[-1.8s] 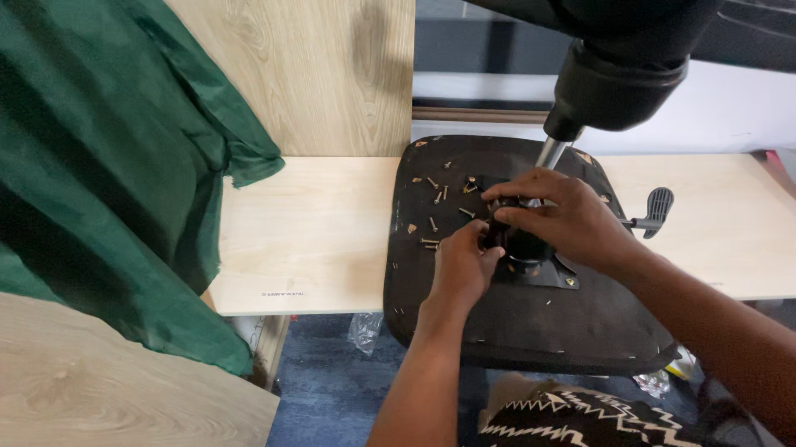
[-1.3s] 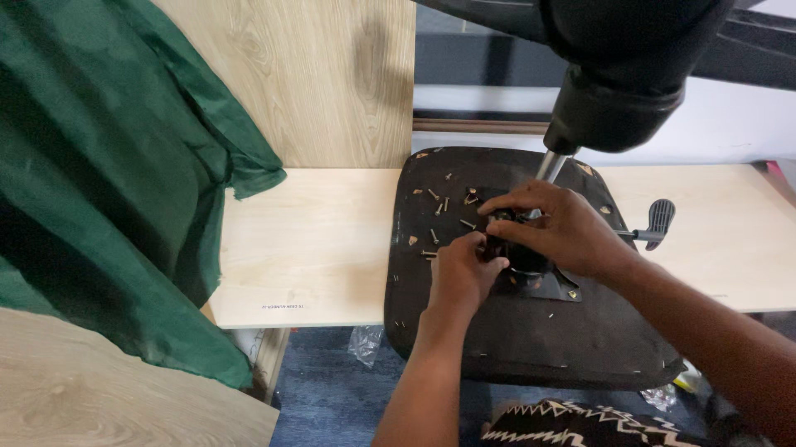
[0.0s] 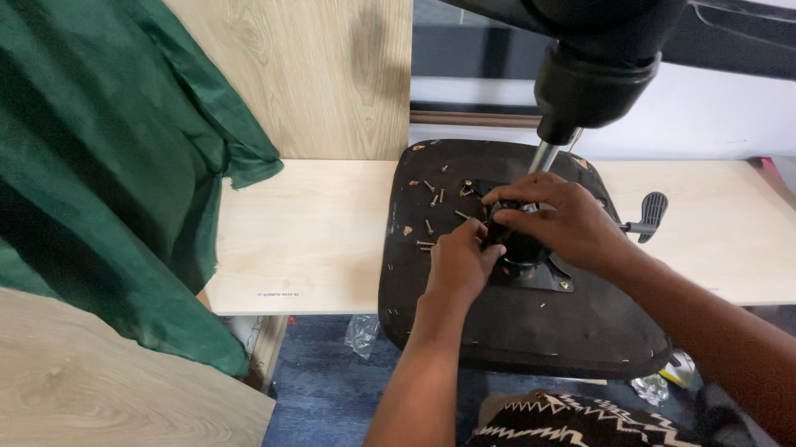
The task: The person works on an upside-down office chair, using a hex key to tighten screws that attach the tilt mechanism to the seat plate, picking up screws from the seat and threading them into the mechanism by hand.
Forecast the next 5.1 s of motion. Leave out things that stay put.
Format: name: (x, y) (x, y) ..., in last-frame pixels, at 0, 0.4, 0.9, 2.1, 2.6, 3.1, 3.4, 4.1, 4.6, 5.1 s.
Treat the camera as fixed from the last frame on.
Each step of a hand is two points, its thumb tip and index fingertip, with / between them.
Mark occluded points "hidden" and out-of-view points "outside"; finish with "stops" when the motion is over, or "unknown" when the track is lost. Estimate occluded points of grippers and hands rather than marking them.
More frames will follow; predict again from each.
black-handled screwdriver: (495, 222) (484, 228) (481, 231) (473, 240) (481, 234) (478, 223) (484, 223) stops
left hand: (500, 250)/(483, 236) (491, 252)/(483, 234) (485, 255)/(474, 242) (471, 258)/(470, 237) (485, 257)/(471, 239) (478, 252)/(463, 244) (481, 259)/(466, 239) (469, 263)/(464, 270) (459, 270)/(462, 269) (462, 273)/(462, 267)
right hand: (503, 218)/(495, 201) (484, 230)/(481, 207) (487, 229)/(470, 204) (482, 243)/(464, 223) (488, 238)/(468, 221) (493, 221)/(465, 201) (492, 219)/(470, 195) (503, 231)/(476, 209) (503, 219)/(477, 200) (501, 225)/(480, 205)

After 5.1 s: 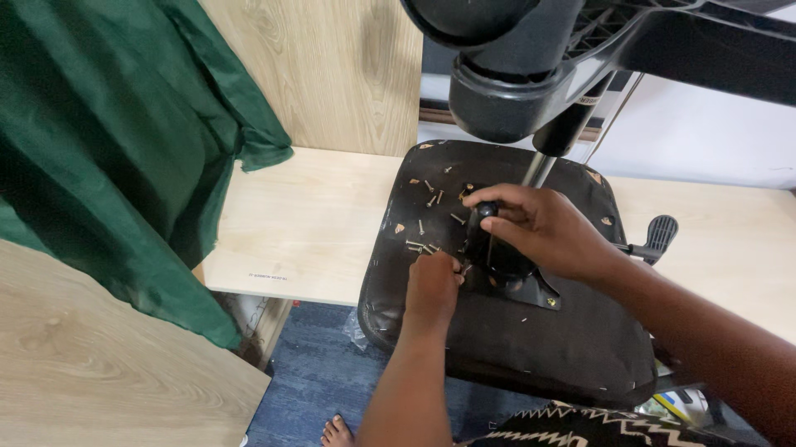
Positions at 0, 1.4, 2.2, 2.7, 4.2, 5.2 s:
left hand: (457, 274)/(458, 269) (466, 269)/(463, 269) (467, 268)/(465, 270) (466, 265)/(460, 272) (469, 261)/(465, 262) (482, 249)/(472, 235)
right hand: (492, 228)/(474, 207) (489, 224)/(477, 190) (487, 240)/(477, 215) (479, 246)/(469, 222) (493, 225)/(473, 199) (493, 227)/(480, 209)

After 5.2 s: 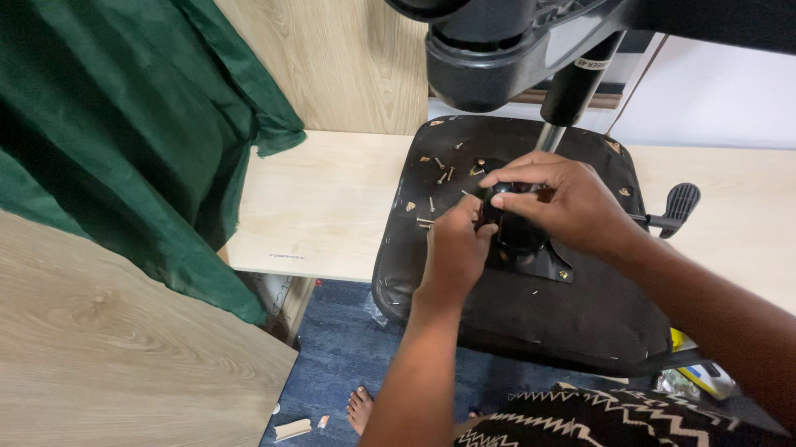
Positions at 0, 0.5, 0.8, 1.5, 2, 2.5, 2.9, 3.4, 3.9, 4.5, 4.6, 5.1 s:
left hand: (494, 225)/(484, 211) (499, 231)/(487, 211) (491, 226)/(488, 206) (496, 229)/(490, 210) (502, 226)/(495, 198) (490, 227)/(489, 207) (487, 231)/(485, 210) (496, 228)/(475, 215) (489, 234)/(485, 218) (493, 238)/(479, 220) (493, 238)/(475, 216) (497, 232)/(490, 213)
right hand: (504, 202)/(492, 185) (492, 213)/(480, 194) (510, 209)/(487, 183) (509, 207)/(490, 175) (501, 210)/(480, 182) (506, 208)/(481, 180) (501, 212)/(481, 188) (507, 209)/(485, 182) (506, 210)/(479, 185) (496, 216)/(477, 192) (495, 213)/(471, 186) (504, 202)/(489, 172)

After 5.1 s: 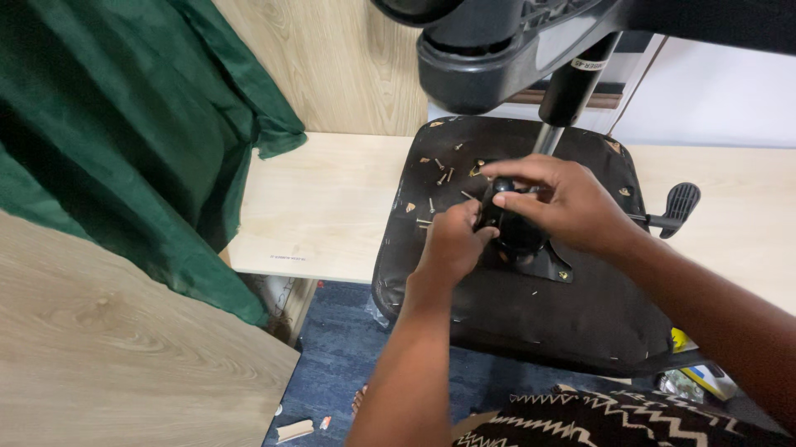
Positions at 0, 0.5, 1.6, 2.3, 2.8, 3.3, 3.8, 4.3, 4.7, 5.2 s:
left hand: (497, 232)/(490, 213) (490, 238)/(486, 216) (491, 228)/(489, 206) (498, 232)/(481, 217) (490, 234)/(486, 212) (489, 224)/(483, 189) (497, 230)/(477, 205) (501, 229)/(478, 206) (495, 230)/(478, 213) (499, 230)/(490, 194)
right hand: (504, 202)/(488, 173) (495, 216)/(480, 202) (504, 209)/(487, 176) (509, 209)/(480, 186) (505, 211)/(492, 188) (502, 204)/(482, 177) (506, 205)/(485, 177) (506, 202)/(486, 175) (499, 207)/(485, 189) (505, 207)/(482, 183)

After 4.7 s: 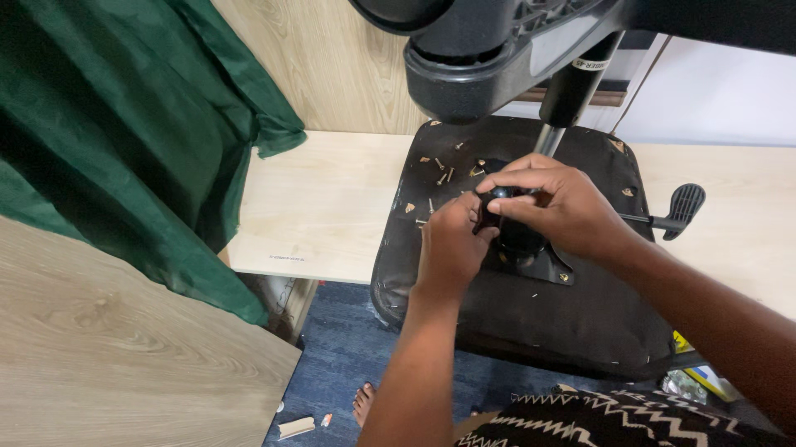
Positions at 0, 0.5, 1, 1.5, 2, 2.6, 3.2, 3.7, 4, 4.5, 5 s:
left hand: (495, 230)/(478, 213) (499, 230)/(490, 194) (487, 227)/(484, 203) (494, 228)/(477, 212) (495, 229)/(485, 213) (497, 224)/(483, 205) (490, 228)/(473, 217) (489, 228)/(483, 211) stops
right hand: (499, 207)/(485, 189) (505, 207)/(482, 183) (509, 203)/(491, 169) (508, 203)/(490, 177) (505, 207)/(482, 182) (506, 208)/(484, 182) (498, 208)/(476, 187) (497, 206)/(478, 176) (493, 204)/(479, 186) (503, 208)/(487, 176) (503, 209)/(482, 183)

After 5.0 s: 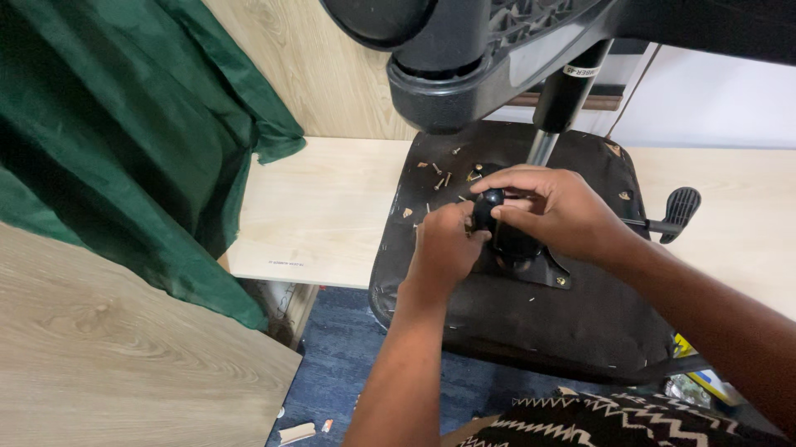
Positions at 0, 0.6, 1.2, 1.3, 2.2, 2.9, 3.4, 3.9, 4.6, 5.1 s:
black-handled screwdriver: (488, 210) (480, 208) (484, 210) (486, 212) (484, 213) (466, 216) (479, 208) (467, 205) (461, 196) (461, 198)
left hand: (488, 234)/(481, 216) (485, 232)/(478, 214) (488, 235)/(480, 216) (486, 239)/(475, 221) (483, 235)/(469, 223) (484, 233)/(465, 229) (485, 240)/(472, 229) (481, 206)/(464, 182) (480, 189)/(447, 185) (464, 200)/(448, 188)
right hand: (499, 213)/(478, 187) (485, 214)/(469, 186) (485, 220)/(467, 192) (489, 216)/(473, 193) (488, 214)/(470, 192) (471, 218)/(449, 198) (476, 214)/(472, 187) (481, 216)/(471, 187) (474, 216)/(458, 192) (471, 223)/(456, 191)

